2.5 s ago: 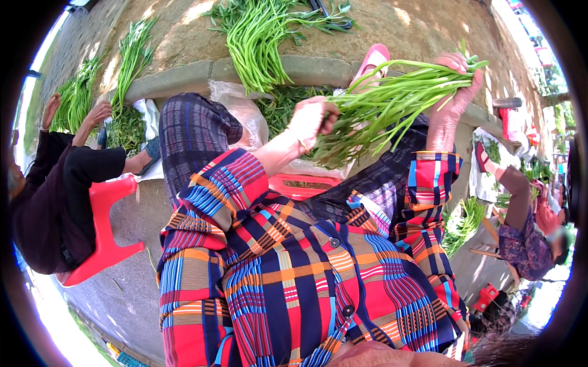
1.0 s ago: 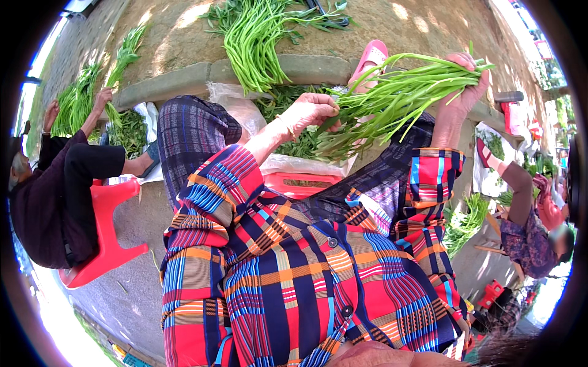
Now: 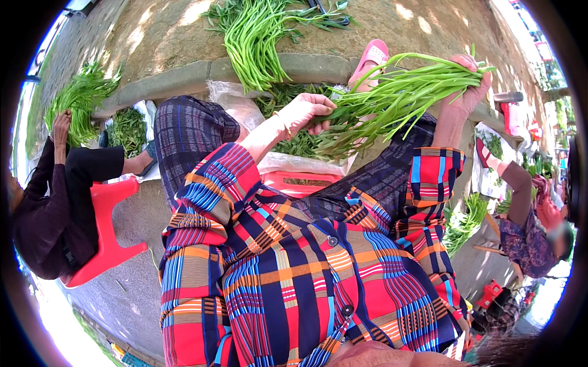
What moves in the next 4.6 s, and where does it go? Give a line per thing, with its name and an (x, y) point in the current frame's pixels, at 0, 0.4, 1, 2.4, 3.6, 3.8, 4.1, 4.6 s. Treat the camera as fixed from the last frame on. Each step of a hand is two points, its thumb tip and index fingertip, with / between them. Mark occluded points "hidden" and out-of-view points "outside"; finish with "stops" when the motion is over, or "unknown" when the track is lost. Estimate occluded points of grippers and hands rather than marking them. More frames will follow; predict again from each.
bunch of water spinach: (401, 96) (400, 94) (401, 95) (400, 95) (354, 87) (342, 90) (334, 87) (330, 81)
left hand: (331, 109)/(335, 111) (343, 125)/(349, 111) (343, 126)/(344, 133) (323, 91)/(330, 97) (382, 74)/(348, 32) (367, 74)/(337, 40) (355, 67)/(352, 50) (344, 52)/(345, 36)
right hand: (492, 78)/(479, 69) (491, 76)/(478, 68) (491, 77)/(477, 69) (490, 77)/(476, 67) (339, 60)/(338, 56) (323, 70)/(326, 63) (308, 79)/(314, 62) (330, 70)/(321, 45)

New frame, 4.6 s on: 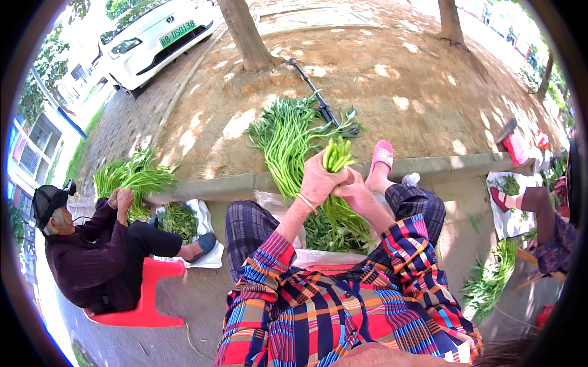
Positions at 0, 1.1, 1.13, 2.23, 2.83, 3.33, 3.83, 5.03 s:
bunch of water spinach: (338, 191) (359, 205) (362, 199) (361, 162) (346, 181) (348, 178) (346, 173) (341, 141)
left hand: (344, 170)/(343, 158) (353, 229)/(369, 228) (352, 226)/(368, 227) (352, 116)/(375, 134) (353, 147)/(363, 153) (358, 156)/(357, 141) (350, 154)/(356, 142) (328, 165)/(343, 149)
right hand: (336, 184)/(330, 167) (378, 182)/(343, 184) (383, 179)/(348, 179) (355, 176)/(344, 167) (337, 202)/(327, 193) (336, 203)/(330, 195) (325, 206)/(323, 196) (310, 228)/(309, 212)

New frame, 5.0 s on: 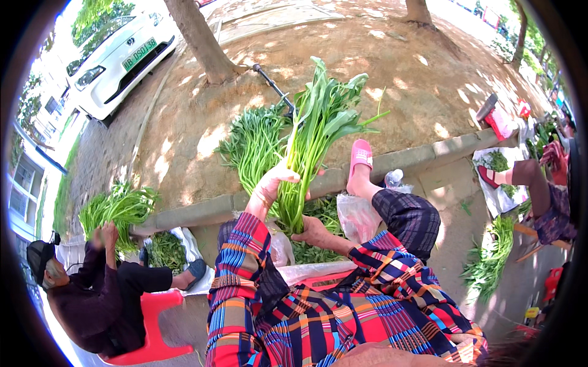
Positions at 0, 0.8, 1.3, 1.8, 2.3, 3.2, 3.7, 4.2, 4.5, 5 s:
bunch of water spinach: (311, 147) (310, 152) (308, 177) (311, 197) (308, 208) (308, 208) (307, 211) stops
left hand: (298, 178)/(313, 156) (311, 182)/(320, 163) (298, 161)/(310, 160) (307, 164)/(311, 165) (318, 174)/(328, 167) (308, 170)/(307, 166) (281, 171)/(288, 170) (279, 176)/(285, 175) (273, 173)/(278, 174) (283, 175)/(294, 170)
right hand: (293, 237)/(289, 222) (293, 236)/(292, 226) (289, 253)/(290, 244) (287, 255)/(288, 248) (286, 262)/(283, 254) (290, 261)/(288, 254) (291, 255)/(291, 249) (292, 255)/(292, 247) (291, 258)/(291, 249) (292, 260)/(289, 249)

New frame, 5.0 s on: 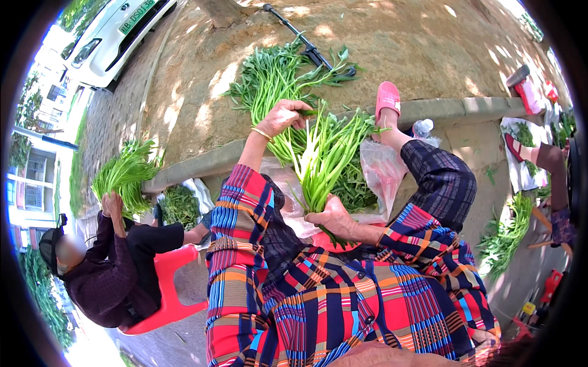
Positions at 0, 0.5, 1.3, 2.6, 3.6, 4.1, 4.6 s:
left hand: (300, 116)/(312, 111) (309, 114)/(314, 114) (300, 110)/(303, 111) (304, 105)/(307, 101) (275, 111)/(284, 105) (279, 123)/(281, 118) (279, 124)/(280, 120)
right hand: (309, 217)/(305, 203) (309, 219)/(304, 203) (307, 221)/(306, 203) (307, 228)/(311, 216) (309, 225)/(315, 218) (311, 216)/(314, 200) (312, 214)/(312, 201)

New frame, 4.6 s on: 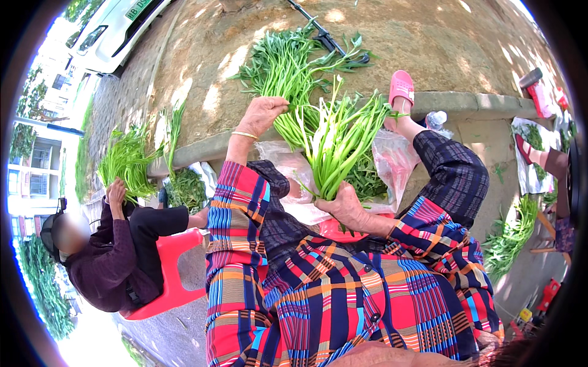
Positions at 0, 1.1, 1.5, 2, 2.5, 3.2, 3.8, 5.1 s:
bunch of water spinach: (336, 147) (336, 146) (336, 147) (336, 147) (332, 150) (348, 137) (338, 143) (338, 144)
left hand: (287, 107)/(288, 104) (286, 104)/(289, 108) (292, 109)/(299, 113) (302, 109)/(304, 113) (290, 95)/(295, 99) (316, 159)/(317, 157) (323, 104)/(333, 85) (321, 110)/(322, 106)
right hand: (318, 201)/(319, 188) (317, 201)/(318, 185) (320, 202)/(312, 181) (320, 202)/(311, 181) (317, 203)/(319, 184) (327, 184)/(326, 162) (323, 195)/(327, 178) (323, 194)/(323, 180)

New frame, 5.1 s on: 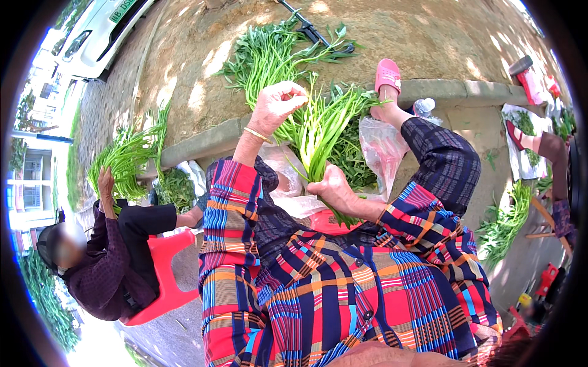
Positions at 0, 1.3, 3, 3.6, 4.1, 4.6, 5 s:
bunch of water spinach: (323, 136) (319, 139) (318, 133) (320, 140) (342, 136) (356, 147) (361, 152)
left hand: (304, 102)/(305, 98) (301, 82)/(308, 74) (265, 79)/(268, 77) (238, 75)/(239, 68) (305, 157)/(301, 139) (351, 162)/(378, 150) (360, 163)/(369, 149)
right hand: (310, 188)/(310, 173) (308, 192)/(312, 170) (309, 183)/(313, 163) (308, 186)/(307, 169) (325, 144)/(326, 147) (355, 126)/(345, 121) (359, 104)/(343, 105)

